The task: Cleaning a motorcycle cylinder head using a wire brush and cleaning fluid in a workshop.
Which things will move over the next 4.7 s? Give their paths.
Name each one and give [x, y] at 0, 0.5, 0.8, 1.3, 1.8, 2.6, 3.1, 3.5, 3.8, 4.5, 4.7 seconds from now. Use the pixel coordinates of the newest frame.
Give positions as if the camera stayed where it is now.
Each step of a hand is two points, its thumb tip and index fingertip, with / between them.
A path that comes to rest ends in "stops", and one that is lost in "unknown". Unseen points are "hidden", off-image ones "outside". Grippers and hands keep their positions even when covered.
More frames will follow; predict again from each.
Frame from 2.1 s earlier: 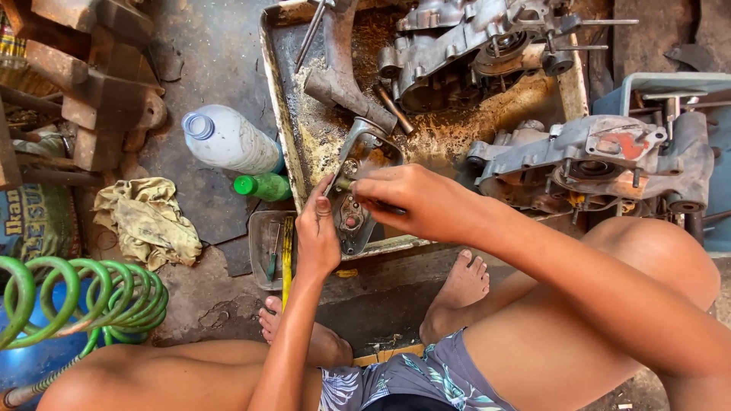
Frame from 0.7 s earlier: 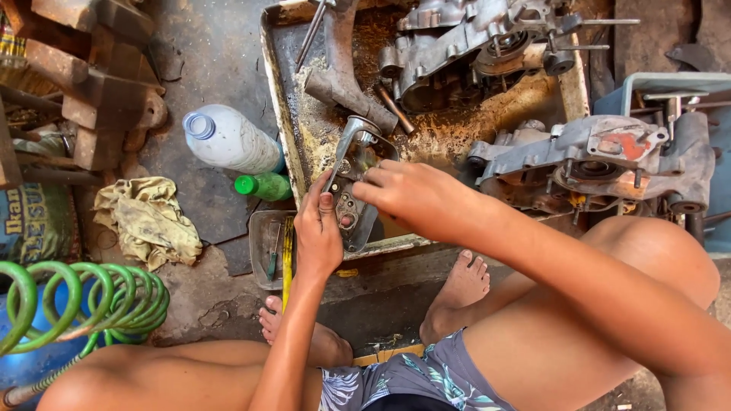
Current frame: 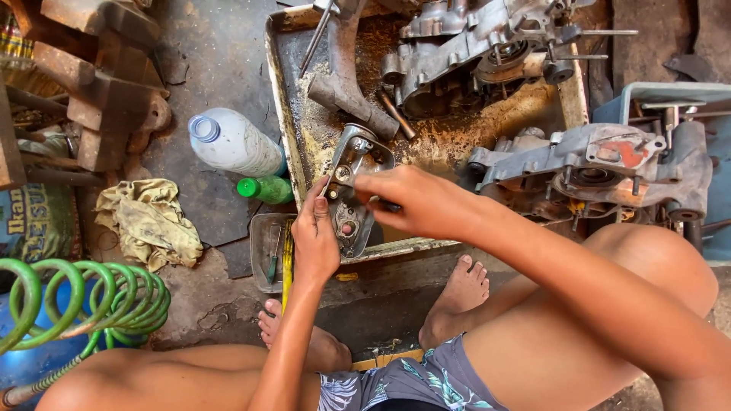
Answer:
small black-handled brush: [375, 199] [371, 177] [373, 192] [369, 183] [364, 177] [370, 178] [360, 223] [360, 227] [366, 238] [384, 184] [375, 196]
right hand: [375, 210]/[348, 188] [395, 188]/[359, 176] [377, 204]/[348, 179] [383, 201]/[355, 181] [386, 191]/[354, 181] [390, 194]/[357, 184] [377, 231]/[344, 221] [370, 240]/[339, 219] [362, 250]/[354, 240] [376, 190]/[368, 184] [375, 204]/[370, 199]

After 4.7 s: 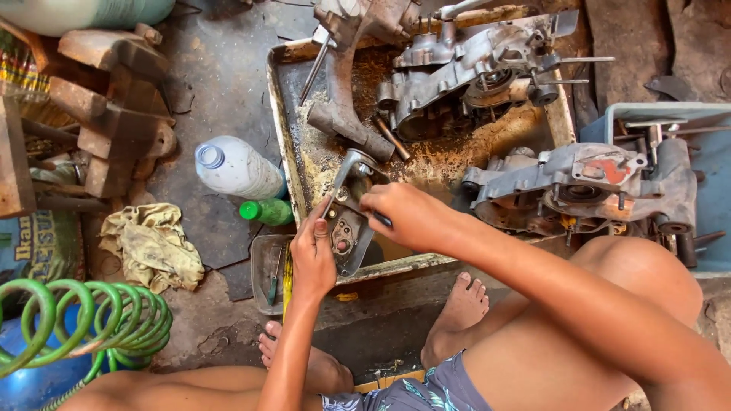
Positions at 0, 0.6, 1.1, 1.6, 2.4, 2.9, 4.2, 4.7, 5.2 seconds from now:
small black-handled brush: [372, 210] [390, 187] [377, 191] [376, 193] [378, 192] [379, 226] [370, 223] [367, 251] [370, 198]
right hand: [373, 218]/[367, 213] [385, 191]/[385, 190] [378, 203]/[377, 198] [371, 193]/[367, 189] [372, 194]/[367, 187] [372, 242]/[370, 248] [362, 234]/[360, 236] [367, 255]/[366, 255] [383, 218]/[379, 216]

